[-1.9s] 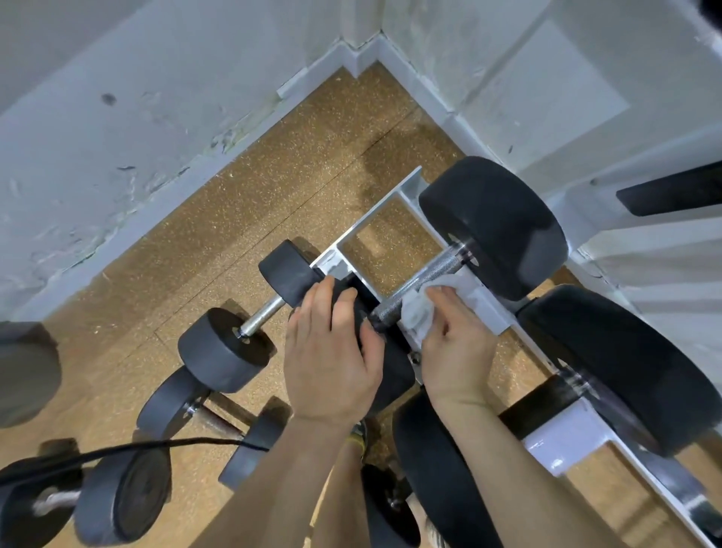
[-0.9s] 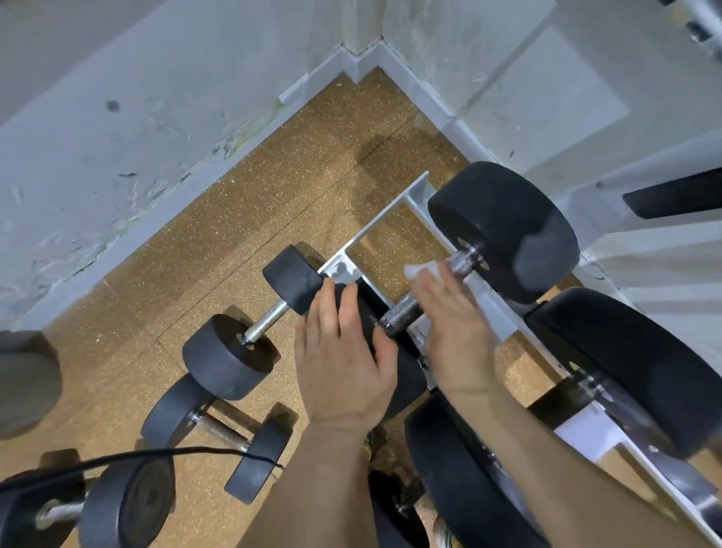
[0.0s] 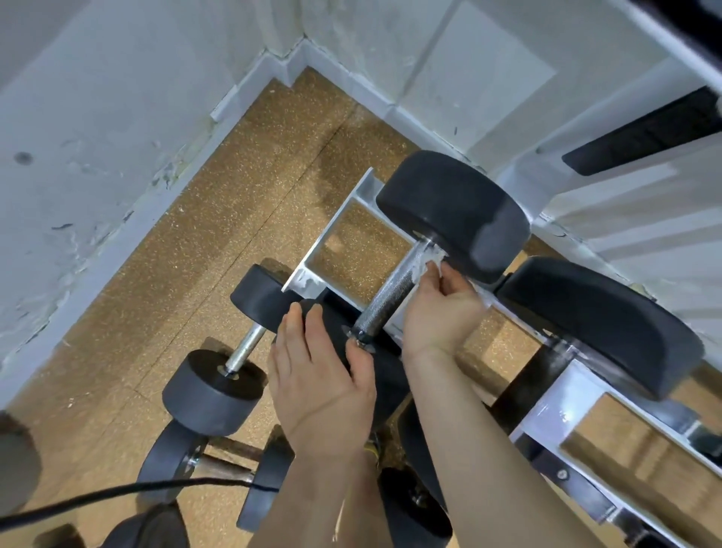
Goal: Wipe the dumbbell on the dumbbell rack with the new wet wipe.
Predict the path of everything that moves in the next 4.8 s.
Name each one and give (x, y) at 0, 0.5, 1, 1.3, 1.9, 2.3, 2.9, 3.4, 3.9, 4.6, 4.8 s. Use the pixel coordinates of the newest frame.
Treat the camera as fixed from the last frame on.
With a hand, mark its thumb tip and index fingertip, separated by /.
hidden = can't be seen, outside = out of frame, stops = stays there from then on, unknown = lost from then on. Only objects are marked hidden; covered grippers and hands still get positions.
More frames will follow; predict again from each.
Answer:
white wet wipe: (428, 262) (379, 344) (359, 289) (359, 298) (439, 273) (380, 291) (409, 249) (429, 265) (410, 284) (381, 312) (408, 327)
left hand: (342, 342)/(310, 312) (342, 341)/(313, 312) (340, 343)/(316, 313) (343, 343)/(320, 312) (342, 346)/(320, 313) (348, 340)/(340, 318) (374, 216)/(359, 208) (415, 264)/(398, 253) (432, 258)/(408, 246) (354, 312)/(356, 323) (407, 333)/(422, 323)
right hand: (433, 264)/(432, 258) (385, 336)/(381, 330) (396, 293)/(375, 291) (394, 327)/(366, 309) (417, 278)/(421, 268) (387, 317)/(375, 299) (446, 285)/(443, 268) (443, 283)/(446, 258) (420, 326)/(418, 297) (378, 304)/(381, 291) (425, 289)/(405, 286)

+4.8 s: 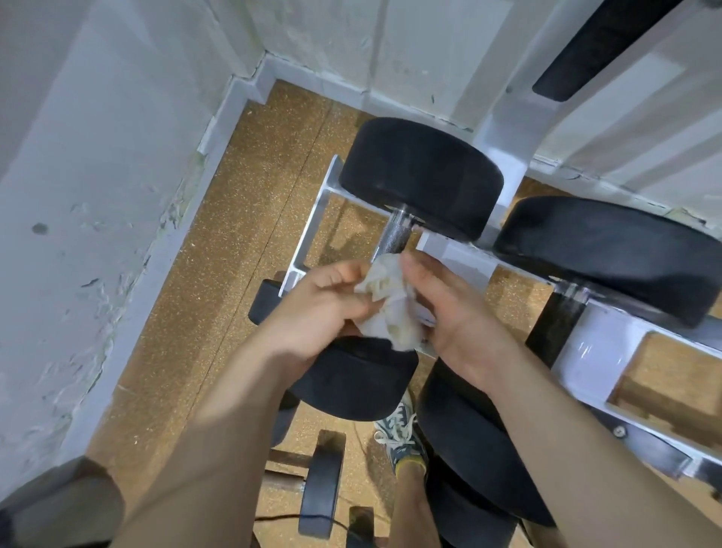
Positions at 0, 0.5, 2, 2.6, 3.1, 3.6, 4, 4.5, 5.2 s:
white wet wipe: (389, 302) (411, 235) (322, 309) (378, 278) (379, 326) (355, 324) (367, 332) (343, 318) (399, 224)
left hand: (386, 308)/(399, 294) (371, 246)/(384, 237) (331, 330)/(312, 311) (331, 331)/(307, 312) (332, 334)/(309, 314) (333, 335)/(314, 317) (331, 335)/(312, 317) (330, 333)/(312, 314) (359, 318)/(370, 276)
right hand: (394, 259)/(388, 263) (411, 238)/(417, 229) (336, 312)/(336, 324) (392, 273)/(377, 265) (385, 320)/(371, 324) (372, 334)/(360, 343) (387, 346)/(366, 336) (370, 313)/(345, 314) (407, 249)/(404, 224)

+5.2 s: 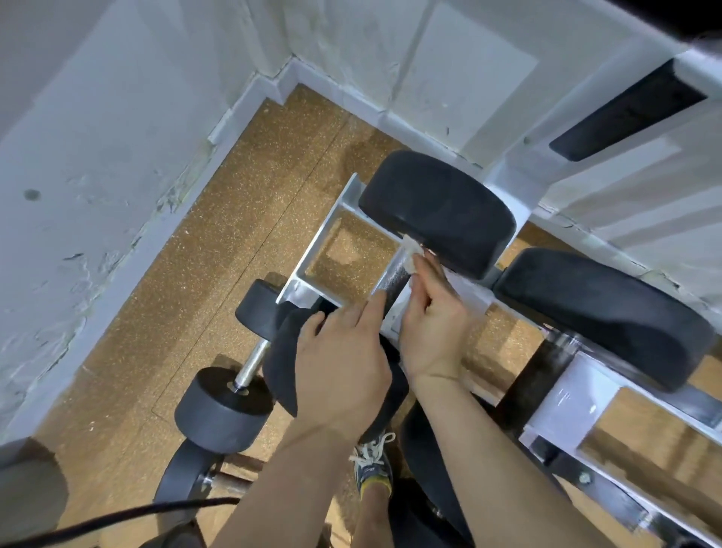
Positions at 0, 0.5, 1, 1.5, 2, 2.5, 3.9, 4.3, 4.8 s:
white wet wipe: (411, 253) (381, 345) (468, 402) (573, 462) (597, 444) (549, 358) (477, 423) (490, 428) (523, 437)
left hand: (360, 340)/(376, 299) (364, 347)/(376, 336) (455, 389)/(457, 379) (552, 446)/(548, 434) (573, 379)/(555, 420) (532, 356)/(533, 343) (478, 436)/(464, 399) (470, 433)/(465, 406) (471, 436)/(465, 403)
right hand: (415, 278)/(416, 254) (377, 343)/(367, 350) (468, 401)/(469, 392) (620, 487)/(614, 479) (626, 432)/(653, 426) (578, 357)/(566, 356) (527, 459)/(492, 434) (536, 460)/(496, 435) (517, 452)/(524, 488)

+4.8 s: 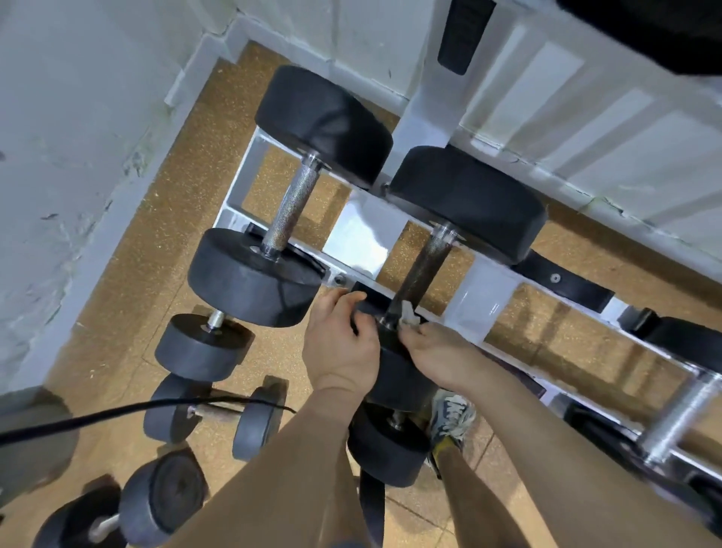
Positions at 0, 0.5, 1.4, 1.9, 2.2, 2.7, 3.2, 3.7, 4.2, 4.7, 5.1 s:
white wet wipe: (408, 315) (378, 304) (437, 257) (433, 258) (441, 234) (443, 246) (429, 273) (422, 266) (446, 237) (455, 250) (431, 251)
left hand: (356, 311)/(363, 293) (356, 311)/(370, 295) (393, 258)/(396, 257) (400, 231)/(401, 232) (440, 236)/(435, 226) (436, 246)/(442, 242) (416, 274)/(422, 276) (408, 261)/(412, 255) (437, 229)/(438, 252) (438, 234)/(427, 252) (420, 257)/(413, 254)
right hand: (402, 326)/(407, 354) (388, 325)/(380, 345) (440, 276)/(445, 271) (464, 257)/(467, 254) (453, 246)/(455, 239) (455, 248)/(457, 239) (436, 276)/(433, 271) (434, 275)/(433, 270) (435, 274)/(453, 237) (431, 293)/(443, 242) (427, 313)/(432, 263)

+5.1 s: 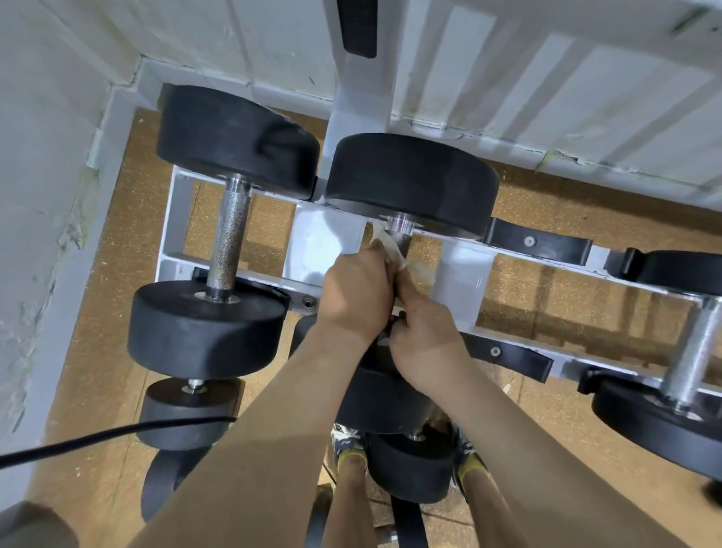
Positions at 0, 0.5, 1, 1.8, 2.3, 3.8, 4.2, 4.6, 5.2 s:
white wet wipe: (390, 247) (384, 301) (347, 337) (388, 229) (389, 241) (365, 320) (375, 335) (380, 336) (370, 316)
left hand: (380, 257)/(372, 255) (384, 326)/(387, 326) (338, 347)/(336, 324) (327, 335)/(336, 317) (328, 337)/(337, 318) (329, 335)/(340, 322) (328, 336)/(331, 318) stops
right hand: (402, 315)/(394, 260) (385, 301)/(379, 298) (370, 335)/(344, 335) (407, 276)/(375, 259) (404, 256)/(399, 243) (390, 337)/(380, 341) (379, 351)/(403, 341) (380, 334)/(399, 363) (381, 307)/(368, 304)

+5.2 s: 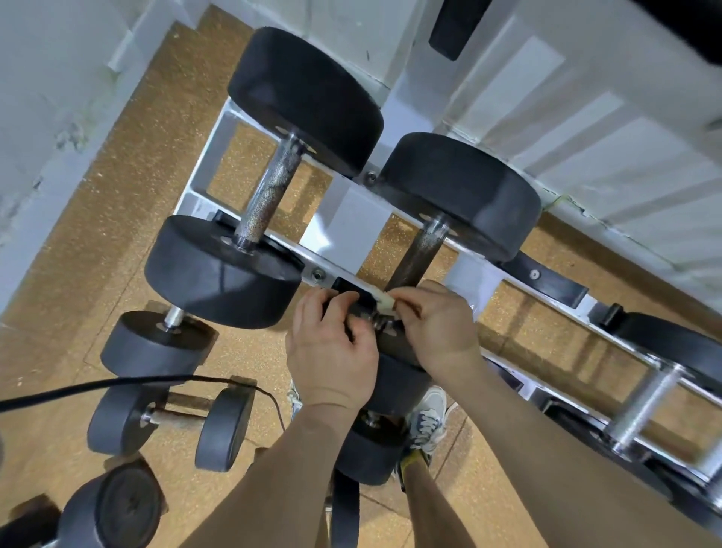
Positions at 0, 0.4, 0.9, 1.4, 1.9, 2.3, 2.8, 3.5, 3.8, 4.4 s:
white wet wipe: (386, 304) (386, 291) (452, 240) (441, 229) (394, 317) (384, 316) (383, 320) (404, 312) (414, 289) (440, 248)
left hand: (350, 314)/(355, 297) (352, 315)/(359, 297) (364, 317)/(383, 293) (439, 232)/(440, 226) (382, 298)/(375, 295) (377, 293)/(367, 291) (364, 295)/(362, 298) (397, 318)/(371, 320) (391, 249)/(384, 261) (448, 235)/(430, 253)
right hand: (398, 298)/(386, 292) (386, 296)/(386, 289) (442, 251)/(451, 243) (439, 244)/(443, 238) (395, 317)/(402, 319) (390, 320)/(397, 325) (400, 321)/(390, 342) (395, 322)/(396, 334) (429, 272)/(429, 280) (455, 249)/(452, 251)

